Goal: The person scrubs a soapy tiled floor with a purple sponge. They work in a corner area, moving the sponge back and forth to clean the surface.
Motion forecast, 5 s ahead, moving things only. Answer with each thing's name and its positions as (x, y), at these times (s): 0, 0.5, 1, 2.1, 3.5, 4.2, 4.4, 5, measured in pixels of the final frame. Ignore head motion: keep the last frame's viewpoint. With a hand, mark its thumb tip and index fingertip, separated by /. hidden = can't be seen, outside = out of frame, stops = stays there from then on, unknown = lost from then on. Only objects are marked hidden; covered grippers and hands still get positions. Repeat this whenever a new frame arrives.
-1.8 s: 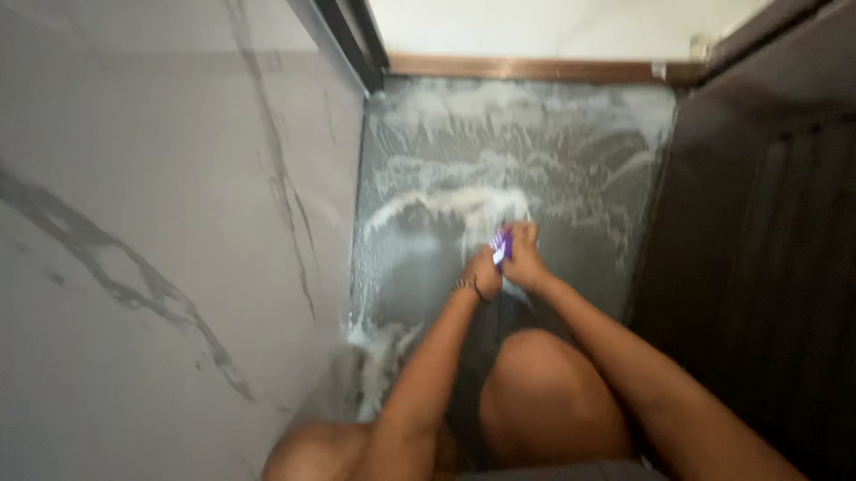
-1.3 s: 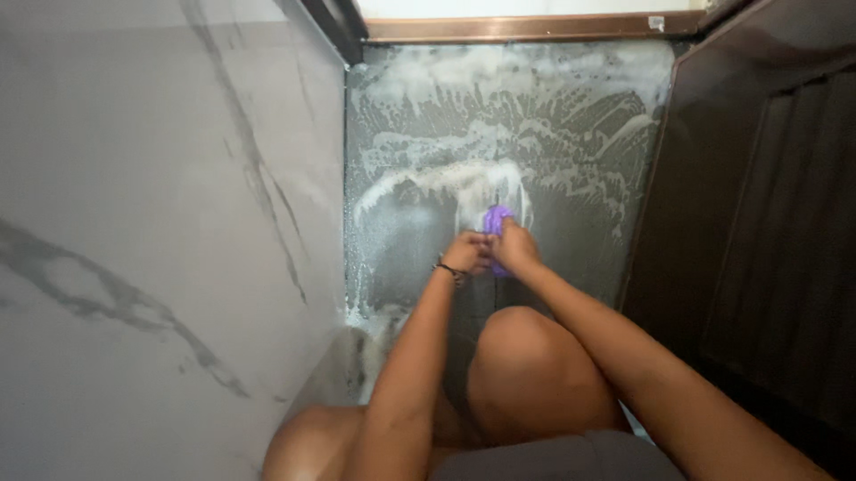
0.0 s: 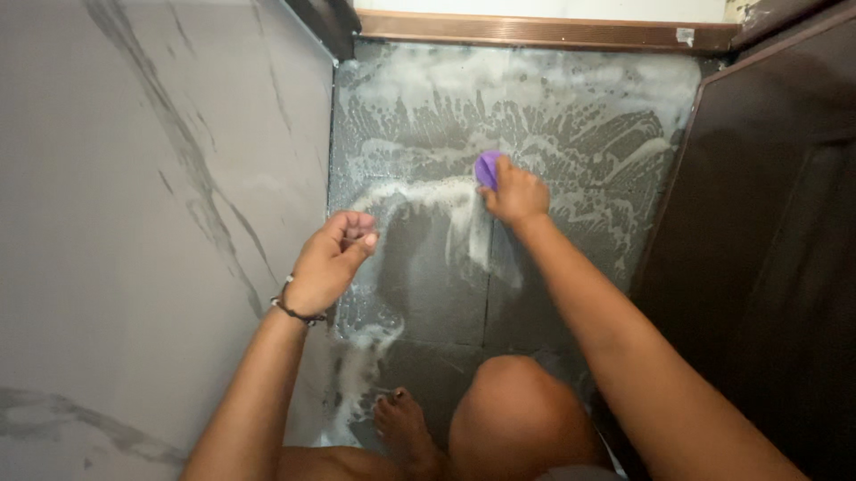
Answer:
purple scrubbing sponge: (490, 172) (491, 223) (492, 271) (462, 224) (463, 243) (511, 223) (519, 184) (537, 189)
left hand: (374, 247)/(374, 231) (494, 273)/(512, 253) (489, 277)/(488, 278) (452, 222)/(450, 226) (453, 246)/(448, 250) (506, 216)/(499, 223) (514, 176)/(507, 178) (529, 178)/(526, 178)
right hand: (485, 198)/(504, 182) (479, 282)/(486, 276) (500, 292)/(497, 277) (473, 235)/(467, 224) (475, 263)/(467, 252) (508, 215)/(511, 230) (516, 192)/(512, 192) (530, 201)/(532, 196)

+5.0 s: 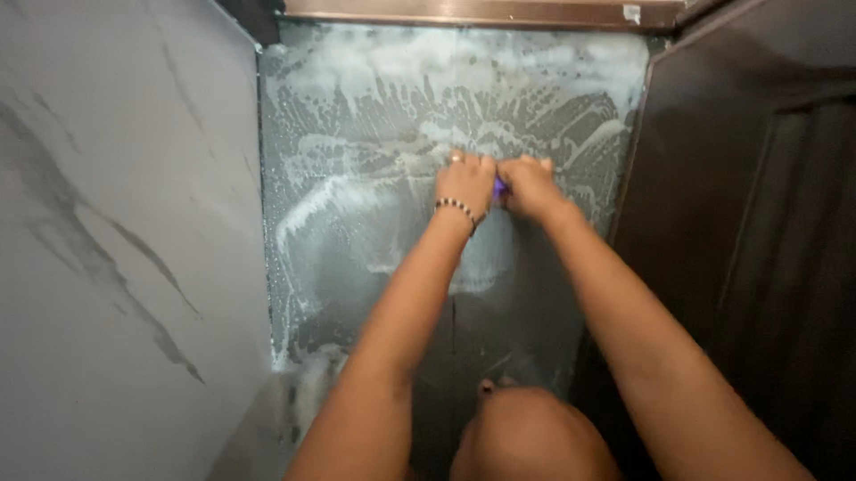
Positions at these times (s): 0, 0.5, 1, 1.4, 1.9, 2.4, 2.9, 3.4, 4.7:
purple scrubbing sponge: (499, 187) (509, 231) (487, 242) (473, 181) (448, 154) (424, 181) (419, 226) (396, 225) (337, 223)
left hand: (489, 175)/(487, 176) (502, 229)/(498, 227) (481, 251)/(474, 241) (467, 164)/(461, 176) (440, 139)/(438, 142) (415, 169)/(413, 170) (407, 223)/(405, 228) (390, 219)/(387, 223) (328, 220)/(330, 218)
right hand: (492, 200)/(495, 194) (518, 241)/(509, 242) (490, 254)/(492, 247) (460, 185)/(466, 185) (445, 178)/(448, 153) (426, 185)/(419, 170) (425, 236)/(419, 221) (413, 233)/(407, 227) (360, 237)/(352, 224)

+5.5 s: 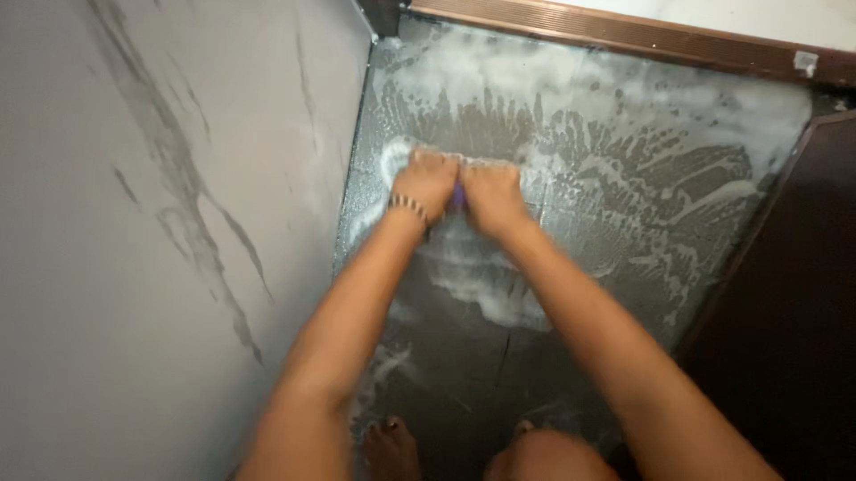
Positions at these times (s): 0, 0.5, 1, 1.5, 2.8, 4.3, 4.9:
purple scrubbing sponge: (459, 194) (491, 248) (515, 242) (540, 182) (576, 193) (576, 266) (544, 249)
left hand: (447, 180)/(450, 177) (479, 239)/(480, 238) (508, 231)/(504, 232) (533, 168)/(533, 165) (568, 177)/(562, 186) (568, 276)/(565, 265) (540, 240)/(537, 241)
right hand: (474, 200)/(470, 194) (497, 264)/(491, 258) (512, 258)/(511, 239) (539, 192)/(538, 187) (571, 205)/(575, 201) (577, 283)/(575, 283) (542, 257)/(540, 253)

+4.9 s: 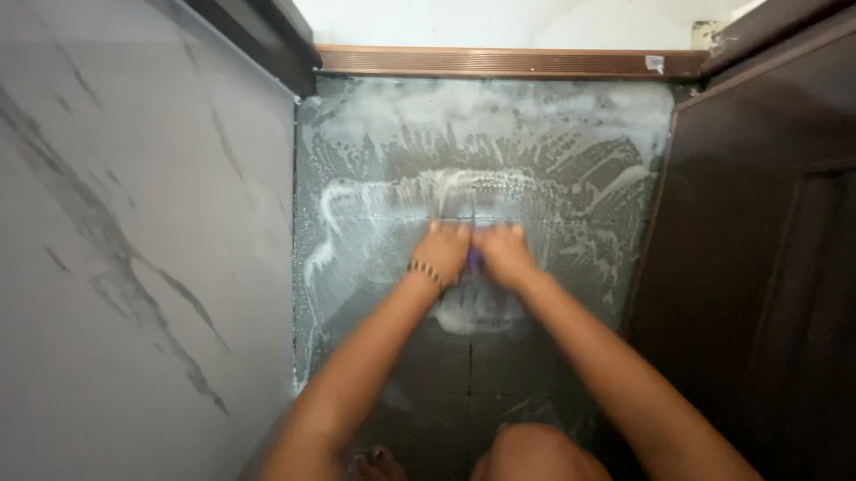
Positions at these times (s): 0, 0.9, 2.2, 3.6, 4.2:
purple scrubbing sponge: (473, 253) (441, 231) (402, 264) (421, 240) (449, 247)
left hand: (466, 245)/(466, 247) (426, 230)/(426, 227) (391, 261)/(390, 267) (407, 230)/(408, 234) (436, 243)/(434, 243)
right hand: (474, 260)/(473, 257) (446, 245)/(439, 227) (415, 272)/(414, 265) (427, 253)/(427, 239) (452, 258)/(455, 251)

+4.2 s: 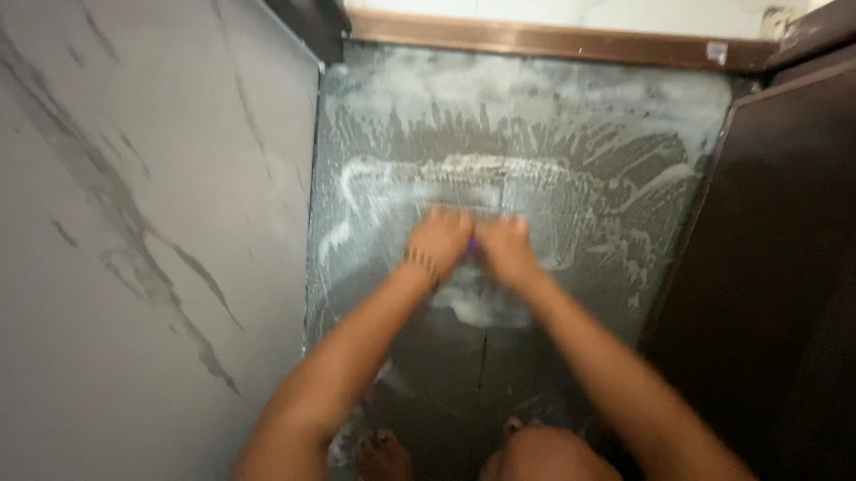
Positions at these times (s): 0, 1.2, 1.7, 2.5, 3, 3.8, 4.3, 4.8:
purple scrubbing sponge: (473, 244) (480, 281) (486, 232) (499, 276) (500, 223) (513, 267) hidden hidden
left hand: (462, 239)/(460, 239) (465, 284)/(465, 282) (480, 216)/(477, 218) (497, 304)/(486, 281) (491, 215)/(485, 220) (512, 295)/(506, 294) (513, 221)/(510, 208) (502, 183)/(495, 183)
right hand: (476, 255)/(479, 249) (487, 298)/(481, 286) (488, 242)/(484, 234) (502, 299)/(501, 291) (501, 240)/(499, 225) (510, 275)/(515, 264) (478, 210)/(487, 199) (478, 176)/(484, 171)

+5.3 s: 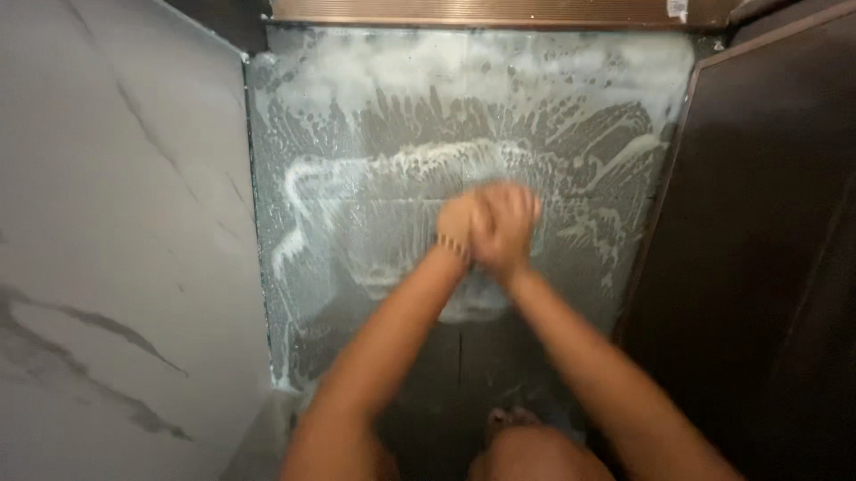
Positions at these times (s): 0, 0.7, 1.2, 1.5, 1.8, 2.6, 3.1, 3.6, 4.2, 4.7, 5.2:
purple scrubbing sponge: hidden hidden hidden hidden hidden hidden hidden (447, 242) (431, 238) (415, 211) (396, 179)
left hand: (495, 215)/(486, 221) (514, 163)/(511, 178) (464, 231)/(463, 237) (454, 223)/(446, 242) (433, 251)/(431, 255) (412, 163)/(412, 176) (450, 204)/(451, 214) (445, 266)/(439, 266) (424, 266)/(418, 272) (384, 190)/(386, 186) (411, 201)/(405, 166)
right hand: (475, 217)/(478, 207) (502, 173)/(500, 165) (449, 236)/(451, 220) (437, 238)/(435, 224) (411, 263)/(416, 243) (377, 175)/(384, 161) (430, 215)/(431, 198) (418, 280)/(423, 260) (385, 281)/(391, 261) (318, 211)/(326, 181) (342, 222)/(346, 194)

